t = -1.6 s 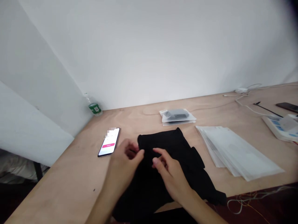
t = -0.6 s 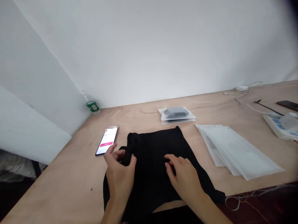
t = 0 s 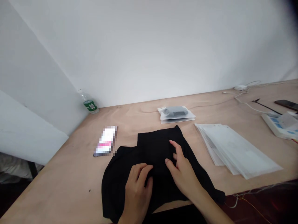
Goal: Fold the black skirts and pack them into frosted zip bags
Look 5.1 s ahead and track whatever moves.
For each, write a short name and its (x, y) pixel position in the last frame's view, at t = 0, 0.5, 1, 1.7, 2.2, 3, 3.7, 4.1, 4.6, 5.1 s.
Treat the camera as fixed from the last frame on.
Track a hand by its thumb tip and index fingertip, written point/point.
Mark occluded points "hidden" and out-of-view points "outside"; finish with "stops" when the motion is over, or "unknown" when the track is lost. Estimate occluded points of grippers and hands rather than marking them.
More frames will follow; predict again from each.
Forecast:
black skirt: (161, 161) (161, 160) (161, 159) (163, 162) (163, 162) (171, 167) (172, 146) (167, 148) (166, 157) (165, 158)
frosted zip bag: (244, 151) (244, 151) (244, 151) (189, 135) (142, 134) (129, 137) (158, 138) (164, 146) (163, 156) (164, 158)
left hand: (147, 175)/(154, 167) (150, 176)/(160, 169) (169, 167)/(158, 146) (167, 166)/(167, 151) (136, 158)/(139, 144) (129, 156)/(129, 141) (161, 164)/(172, 144) (157, 170)/(173, 153) (154, 172)/(159, 175) (150, 172)/(153, 176)
right hand: (170, 158)/(171, 141) (156, 160)/(155, 145) (164, 158)/(162, 143) (187, 156)/(180, 143) (167, 149)/(172, 144) (168, 160)/(167, 153) (172, 145)/(168, 139) (165, 150)/(164, 145) (174, 175)/(168, 168) (150, 162)/(155, 143)

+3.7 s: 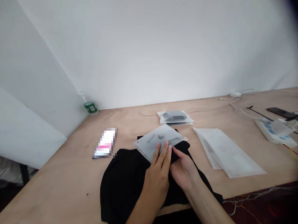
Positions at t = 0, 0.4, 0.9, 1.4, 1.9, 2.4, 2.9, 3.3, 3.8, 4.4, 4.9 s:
black skirt: (171, 149) (167, 151) (165, 160) (165, 161) (165, 161) (165, 162) (158, 161) (157, 162) (157, 164) (158, 164) (171, 128)
frosted zip bag: (159, 141) (165, 148) (164, 158) (164, 161) (164, 161) (164, 161) (157, 161) (156, 163) (157, 163) (158, 163) (170, 126)
left hand: (161, 166)/(172, 147) (157, 173)/(173, 156) (154, 175)/(159, 177) (150, 175)/(153, 179) (134, 184)/(140, 180) (134, 176)/(138, 178) (127, 180)/(128, 180) (170, 177)/(160, 150) (163, 166)/(153, 147) (146, 158)/(144, 147) (129, 150)/(135, 146)
right hand: (172, 148)/(168, 142) (165, 153)/(164, 148) (173, 177)/(168, 171) (150, 165)/(155, 147) (146, 177)/(149, 156) (142, 180)/(138, 181) (191, 174)/(187, 175) (164, 164)/(163, 148) unknown

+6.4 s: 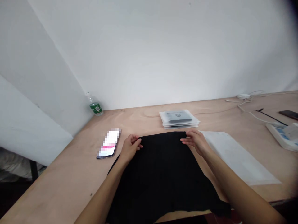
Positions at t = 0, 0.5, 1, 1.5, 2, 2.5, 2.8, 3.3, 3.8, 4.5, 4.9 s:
black skirt: (165, 175) (165, 179) (161, 182) (161, 175) (156, 170) (154, 178) (153, 178) (164, 171) (164, 167) (167, 166) (168, 165)
left hand: (142, 139)/(141, 139) (139, 158)/(143, 160) outside/(120, 220) (117, 187)/(113, 191) (119, 164)/(114, 156) (107, 180)/(106, 181) (109, 178)/(105, 183) (158, 174)/(157, 174) (148, 168)/(135, 158) (158, 183)/(162, 168) (162, 176)/(170, 173)
right hand: (186, 132)/(186, 135) (188, 150)/(183, 144) (216, 213)/(206, 197) (205, 167)/(205, 173) (199, 162)/(200, 153) (156, 186)/(148, 179) (153, 183)/(145, 175) (158, 161)/(157, 152) (167, 162)/(163, 156) (173, 163)/(175, 152) (177, 157)/(173, 149)

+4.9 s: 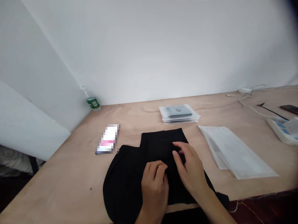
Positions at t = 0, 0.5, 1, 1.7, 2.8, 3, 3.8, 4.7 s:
black skirt: (168, 161) (167, 161) (165, 164) (165, 164) (177, 158) (176, 157) (169, 152) (160, 157)
frosted zip bag: (241, 152) (241, 152) (230, 150) (149, 142) (151, 145) (150, 144) (165, 149) (159, 158)
left hand: (161, 171)/(169, 168) (163, 172)/(171, 170) (164, 174)/(170, 167) (139, 165)/(143, 151) (151, 166)/(160, 145) (152, 167)/(161, 143) (160, 174)/(175, 156) (154, 170)/(156, 176)
right hand: (176, 152)/(173, 144) (171, 156)/(172, 142) (207, 153)/(208, 142) (166, 151)/(171, 149) (182, 152)/(177, 147) (181, 153)/(183, 143) (165, 151)/(165, 149) (166, 155)/(162, 145)

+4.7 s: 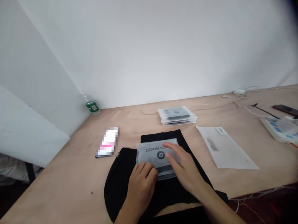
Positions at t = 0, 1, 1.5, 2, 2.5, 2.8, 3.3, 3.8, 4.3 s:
black skirt: (161, 159) (163, 159) (158, 160) (162, 162) (161, 161) (161, 161) (163, 154) (171, 108) (173, 111)
frosted zip bag: (160, 159) (162, 159) (158, 160) (162, 161) (160, 160) (161, 161) (163, 154) (171, 108) (173, 111)
left hand: (155, 171)/(157, 177) (133, 179)/(138, 181) (131, 176)/(135, 177) (146, 171)/(148, 156) (158, 160)/(156, 147) (159, 160)/(152, 145) (143, 149)/(138, 140) (145, 150)/(140, 141) (147, 151)/(145, 144)
right hand: (166, 156)/(162, 146) (139, 186)/(135, 184) (173, 177)/(167, 179) (174, 171)/(172, 152) (161, 163)/(160, 147) (161, 175)/(158, 153) (167, 158)/(155, 151) (182, 114)/(171, 107) (188, 121)/(177, 116)

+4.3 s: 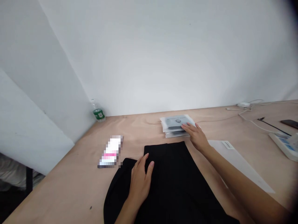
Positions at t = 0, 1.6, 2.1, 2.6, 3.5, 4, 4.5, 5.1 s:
black skirt: (165, 185) (167, 194) (162, 194) (156, 184) (158, 177) (172, 172) (172, 173) (161, 176)
left hand: (151, 163)/(149, 155) (143, 171)/(146, 172) unknown
right hand: (193, 133)/(181, 127) (201, 162)/(190, 162) outside/(217, 222) (199, 167)/(197, 168) (168, 194)/(160, 180) (159, 195)/(155, 177) (176, 184)/(164, 173) (185, 183)/(177, 176)

